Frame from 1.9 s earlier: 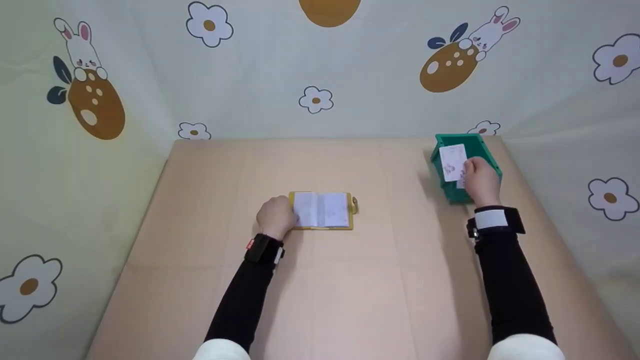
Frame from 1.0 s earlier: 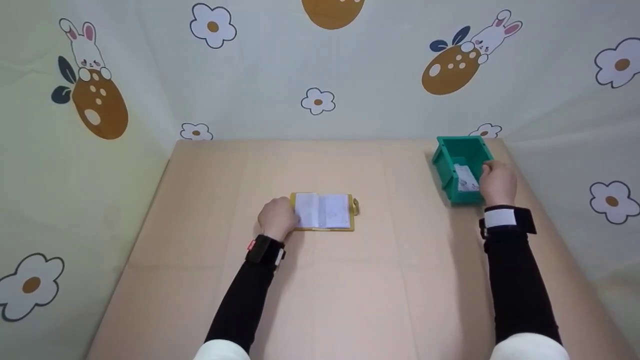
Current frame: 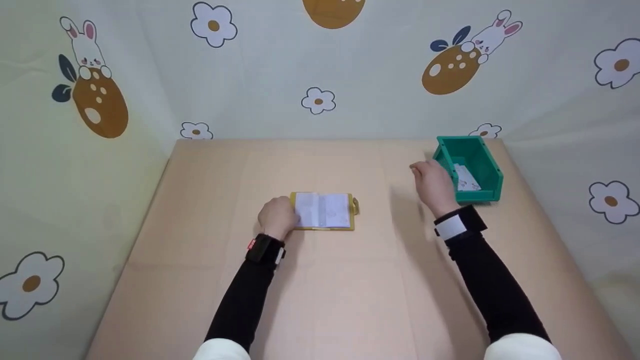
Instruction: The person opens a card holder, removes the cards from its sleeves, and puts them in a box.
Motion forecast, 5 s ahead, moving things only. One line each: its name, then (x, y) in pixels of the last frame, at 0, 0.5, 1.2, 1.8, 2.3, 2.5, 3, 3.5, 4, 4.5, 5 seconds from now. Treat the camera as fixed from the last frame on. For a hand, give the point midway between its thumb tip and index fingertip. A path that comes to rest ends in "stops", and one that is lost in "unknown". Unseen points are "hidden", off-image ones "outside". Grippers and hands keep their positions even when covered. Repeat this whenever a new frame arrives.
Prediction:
left hand: (286, 220) (286, 219) (286, 219) (286, 219) (286, 218) (286, 217) (286, 218) (308, 217) (319, 221) (320, 221) (313, 217)
right hand: (408, 172) (358, 203) (342, 215) (341, 215) (339, 217) (334, 217) stops

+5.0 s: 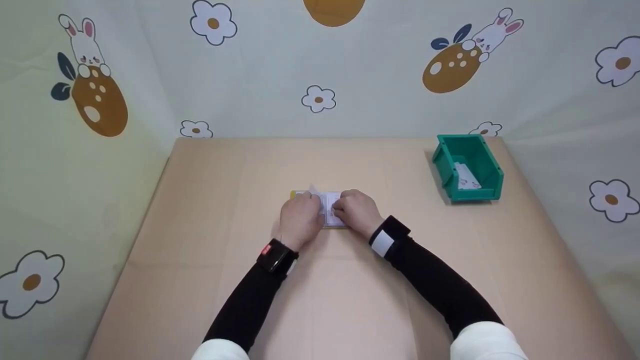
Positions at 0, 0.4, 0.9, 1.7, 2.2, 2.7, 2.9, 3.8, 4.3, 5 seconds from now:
left hand: (313, 215) (296, 219) (289, 221) (288, 218) (287, 218) (288, 218) (288, 217) (296, 214) (317, 214) (320, 218)
right hand: (331, 215) (330, 215) (330, 215) (332, 213) (346, 205) (344, 206) stops

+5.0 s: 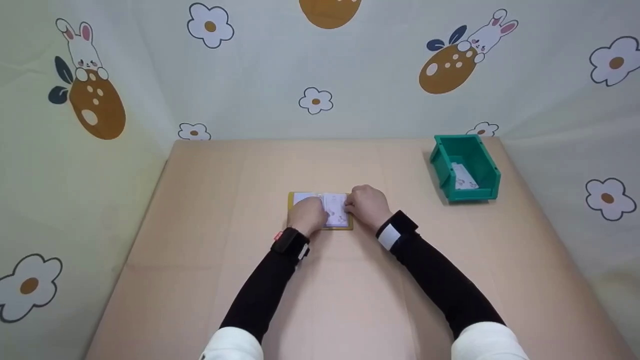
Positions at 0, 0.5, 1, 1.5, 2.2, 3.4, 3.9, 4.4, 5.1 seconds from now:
white illustrated card: (335, 210) (335, 210) (335, 209) (334, 210) (331, 209) (317, 199) (322, 187) stops
left hand: (318, 219) (320, 219) (319, 218) (318, 218) (316, 218) (300, 209) (305, 199) stops
right hand: (342, 211) (341, 211) (341, 211) (342, 211) (343, 212) (342, 211) (342, 211) (343, 212) (346, 193)

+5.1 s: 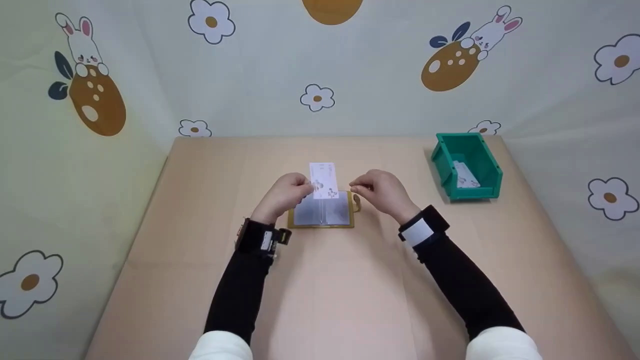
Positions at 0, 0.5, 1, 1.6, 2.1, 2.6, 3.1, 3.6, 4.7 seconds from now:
white illustrated card: (324, 181) (334, 184) (335, 185) (349, 176) (405, 161) (455, 155) (478, 153) (466, 176) (466, 176)
left hand: (307, 194) (317, 196) (318, 198) (311, 195) (289, 206) stops
right hand: (347, 191) (341, 191) (343, 193) (357, 182) (411, 167) (464, 159) (490, 156) (481, 153) (353, 197)

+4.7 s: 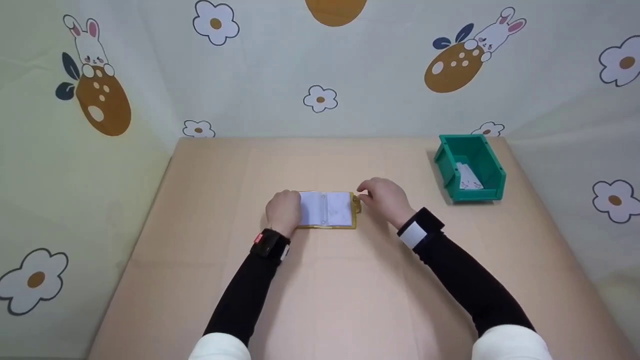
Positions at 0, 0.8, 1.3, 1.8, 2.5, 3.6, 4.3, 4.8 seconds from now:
left hand: (290, 206) (290, 208) (290, 207) (290, 207) (290, 208) (327, 218) (319, 216) (308, 216)
right hand: (355, 198) (344, 206) (345, 209) (340, 210) (334, 210) (332, 210) (336, 208) (338, 208)

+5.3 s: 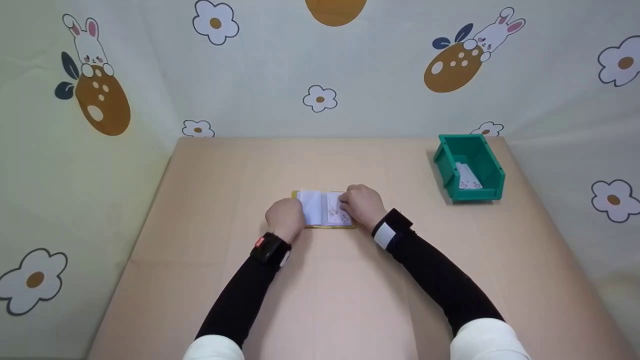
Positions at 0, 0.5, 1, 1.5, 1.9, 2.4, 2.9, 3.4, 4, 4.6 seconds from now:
left hand: (292, 218) (291, 216) (290, 216) (290, 216) (290, 215) (305, 213) (320, 215) stops

